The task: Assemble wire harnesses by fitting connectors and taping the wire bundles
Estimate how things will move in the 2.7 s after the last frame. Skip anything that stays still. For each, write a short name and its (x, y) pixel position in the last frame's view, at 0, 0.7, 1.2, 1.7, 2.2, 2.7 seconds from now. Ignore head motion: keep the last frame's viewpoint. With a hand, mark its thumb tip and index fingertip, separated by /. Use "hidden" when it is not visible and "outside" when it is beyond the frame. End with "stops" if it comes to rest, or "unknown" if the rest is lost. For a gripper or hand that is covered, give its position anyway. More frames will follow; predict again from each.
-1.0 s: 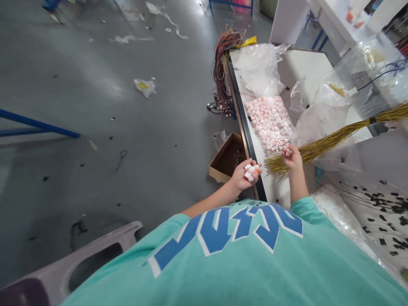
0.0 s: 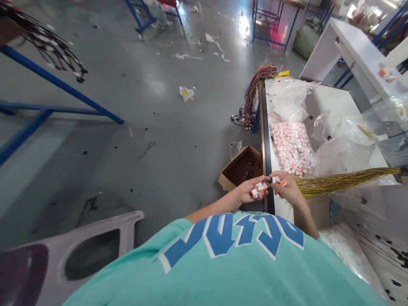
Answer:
handful of orange-and-white connectors: (260, 190) (218, 187) (170, 166) (56, 205) outside hidden
left hand: (264, 177)/(266, 181) (225, 174)/(228, 181) (165, 151)/(168, 158) (0, 197)/(47, 197) outside unknown
right hand: (271, 184)/(270, 177) (222, 190)/(222, 175) (169, 163)/(168, 157) (63, 199)/(68, 199) outside unknown

